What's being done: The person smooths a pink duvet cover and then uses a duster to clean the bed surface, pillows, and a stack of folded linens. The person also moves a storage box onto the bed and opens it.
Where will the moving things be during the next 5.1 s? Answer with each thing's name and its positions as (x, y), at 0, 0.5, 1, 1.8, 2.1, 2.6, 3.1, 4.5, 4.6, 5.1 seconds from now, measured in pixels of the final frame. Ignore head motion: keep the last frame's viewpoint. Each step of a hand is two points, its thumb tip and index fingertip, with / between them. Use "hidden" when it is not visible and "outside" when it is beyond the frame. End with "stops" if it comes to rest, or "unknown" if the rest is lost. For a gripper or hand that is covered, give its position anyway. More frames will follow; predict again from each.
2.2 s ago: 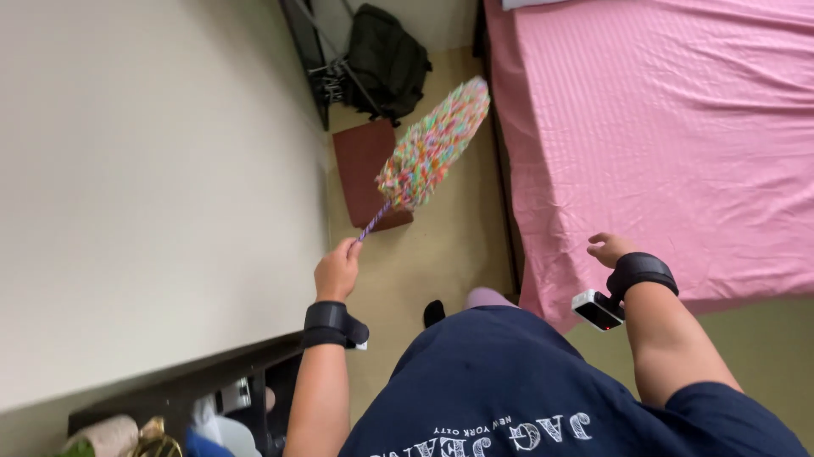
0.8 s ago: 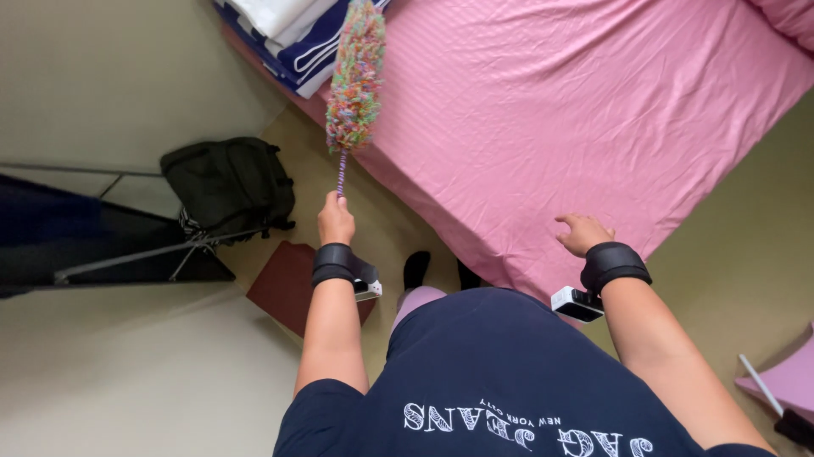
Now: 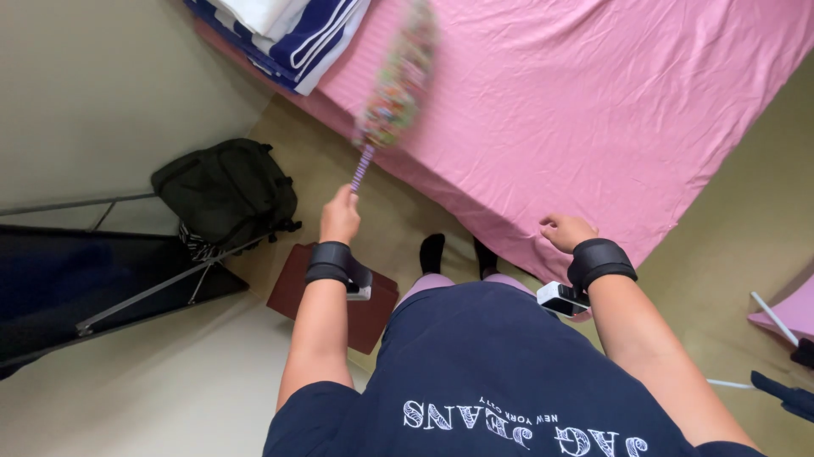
multicolored fluffy duster with purple striped handle: (392, 102) (463, 104) (518, 241) (583, 249) (576, 113) (500, 271) (356, 149) (485, 86) (538, 105) outside
left hand: (354, 195)/(353, 186) (363, 179)/(369, 166) (433, 220)/(439, 213) (506, 217)/(512, 214) (454, 162)/(457, 152) (408, 254)/(407, 246) (309, 240)/(307, 241) (414, 190)/(419, 166) (425, 192)/(435, 168) (427, 204)/(424, 187)
right hand: (542, 230)/(542, 221) (555, 235)/(554, 228) (573, 260)/(572, 255) (587, 274)/(588, 268) (583, 277)/(581, 271) (575, 277)/(572, 279) (566, 259)/(564, 255) (459, 185)/(466, 196) (448, 181)/(452, 181) (483, 125)/(481, 130)

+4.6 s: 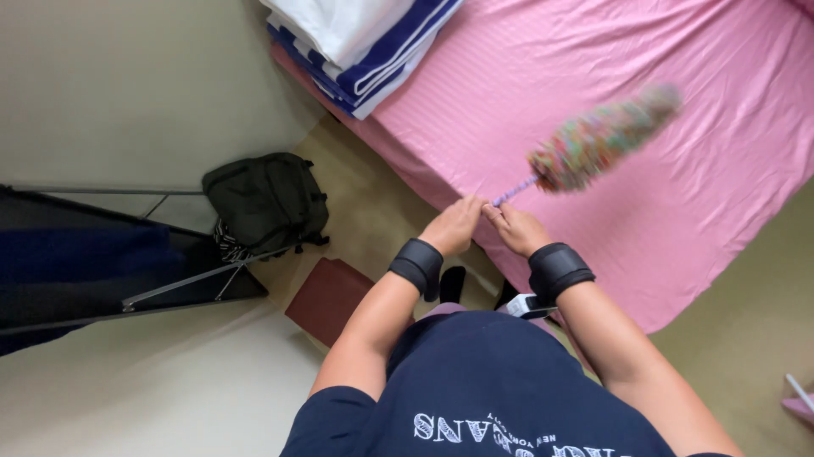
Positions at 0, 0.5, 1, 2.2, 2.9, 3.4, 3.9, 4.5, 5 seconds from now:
multicolored fluffy duster with purple striped handle: (585, 150) (562, 48) (603, 127) (701, 108) (496, 142) (508, 22) (353, 146) outside outside
left hand: (466, 219)/(480, 197) (466, 231)/(464, 214) (483, 225)/(481, 214) (472, 232)/(469, 225) (468, 230)/(465, 221) (437, 255)/(432, 245) (366, 235)/(364, 225) (310, 226)/(309, 218) (303, 192)/(300, 186)
right hand: (489, 211)/(491, 212) (528, 163)/(525, 168) (619, 214)/(622, 212) (669, 193)/(668, 198) (564, 198)/(564, 191) (576, 122)/(573, 121) (489, 122)/(482, 112) (472, 71)/(476, 66) outside

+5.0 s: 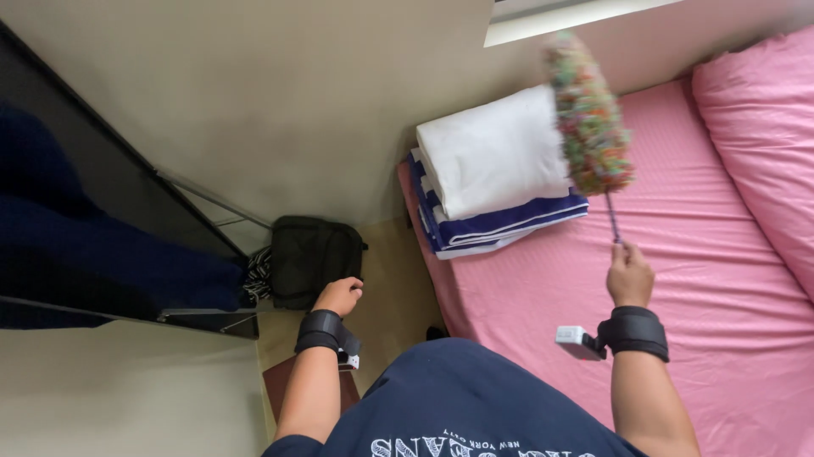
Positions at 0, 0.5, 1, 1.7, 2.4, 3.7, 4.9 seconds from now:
multicolored fluffy duster with purple striped handle: (593, 137) (426, 253) (558, 177) (541, 198) (568, 196) (575, 175) (626, 59)
left hand: (361, 291)/(360, 284) (381, 285)/(380, 277) (373, 267)/(372, 260) (473, 234)/(486, 196) (471, 247)/(491, 208) (472, 236)/(491, 201) (426, 237)/(430, 213)
right hand: (616, 244)/(621, 240) (534, 269)/(530, 257) (604, 275)/(605, 264) (599, 293)/(603, 282) (621, 289)/(625, 279) (607, 281)/(614, 274) (656, 142)/(657, 128)

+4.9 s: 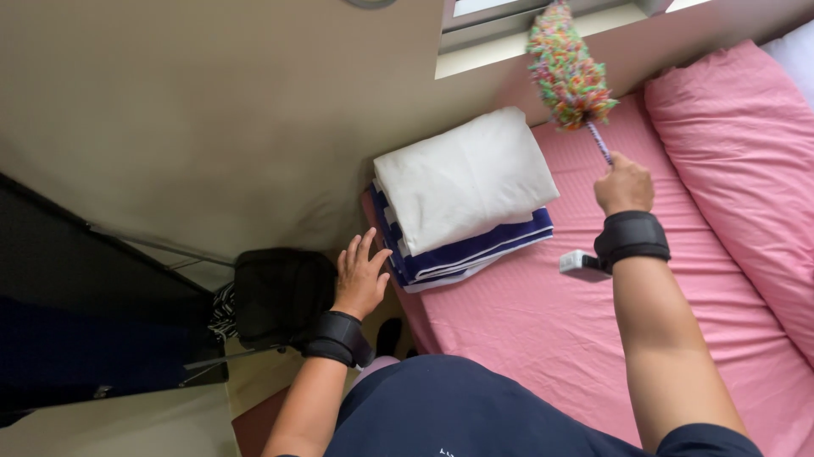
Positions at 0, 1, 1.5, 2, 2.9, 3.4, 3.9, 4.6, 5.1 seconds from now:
multicolored fluffy duster with purple striped handle: (575, 86) (474, 211) (483, 180) (417, 242) (476, 221) (442, 247) (467, 228) (643, 247) (533, 311)
left hand: (387, 276)/(389, 251) (397, 280)/(399, 257) (390, 283)/(392, 263) (387, 280)/(390, 254) (388, 280)/(391, 259) (386, 284)/(389, 264) (388, 283)/(391, 264) (368, 292)/(370, 269) (314, 365)/(316, 350)
right hand: (610, 168)/(610, 154) (568, 279)/(564, 262) (539, 264)/(539, 250) (509, 297)/(501, 278) (531, 305)/(524, 305) (524, 314)/(530, 310) (533, 307)/(536, 299) (623, 339)/(623, 338) (534, 402)/(548, 394)

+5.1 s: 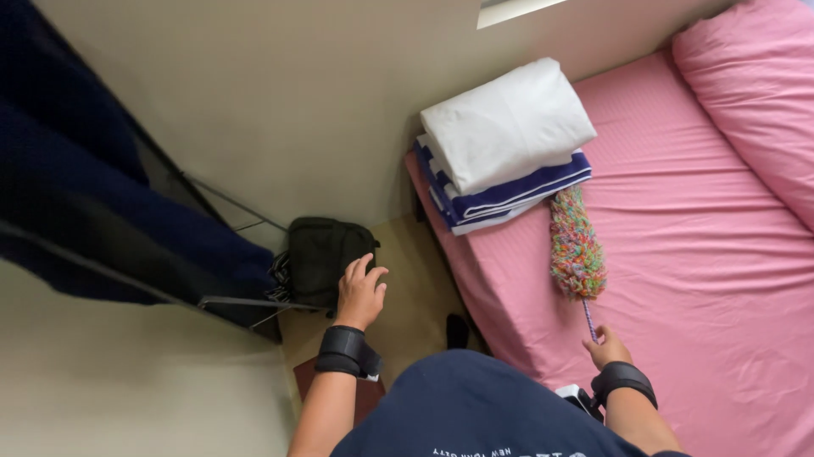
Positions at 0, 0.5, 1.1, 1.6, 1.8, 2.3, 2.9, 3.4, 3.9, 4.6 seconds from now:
multicolored fluffy duster with purple striped handle: (577, 256) (523, 352) (678, 358) (594, 370) (688, 377) outside outside outside outside outside
left hand: (384, 288)/(385, 274) (406, 373)/(410, 362) (449, 421)/(451, 408) outside outside outside outside outside outside outside
right hand: (584, 341)/(598, 334) (589, 435)/(599, 428) (691, 447)/(696, 449) (663, 456)/(670, 447) outside outside outside outside outside outside

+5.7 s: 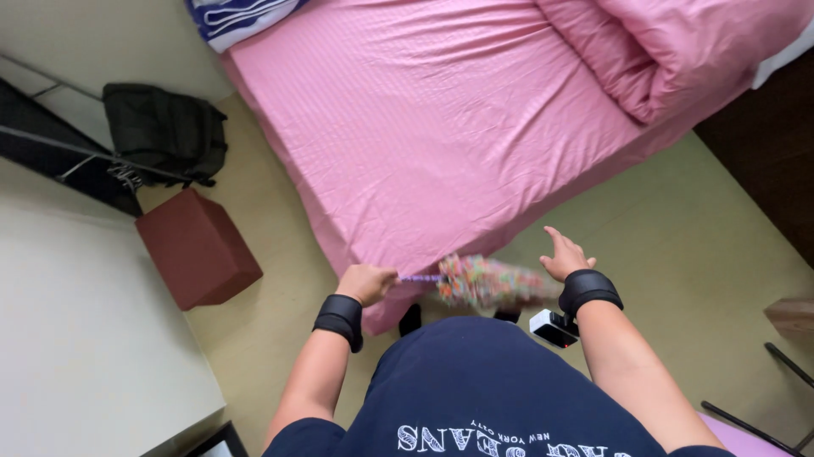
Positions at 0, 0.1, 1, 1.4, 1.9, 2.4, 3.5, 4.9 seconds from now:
multicolored fluffy duster with purple striped handle: (483, 281) (500, 267) (584, 153) (609, 206) (715, 12) outside outside outside
left hand: (396, 282)/(394, 279) (416, 271)/(410, 269) (505, 204)/(494, 201) (525, 184)/(516, 183) (582, 49)/(580, 43) (505, 12)/(498, 15) (653, 14)/(648, 13) (599, 28)/(589, 31)
right hand: (541, 261)/(547, 230) (563, 257)/(571, 225) (648, 252)/(656, 231) (683, 217)/(694, 199) (679, 129)/(700, 100) (674, 72)/(689, 34) (667, 61)/(681, 21) (678, 66)/(678, 37)

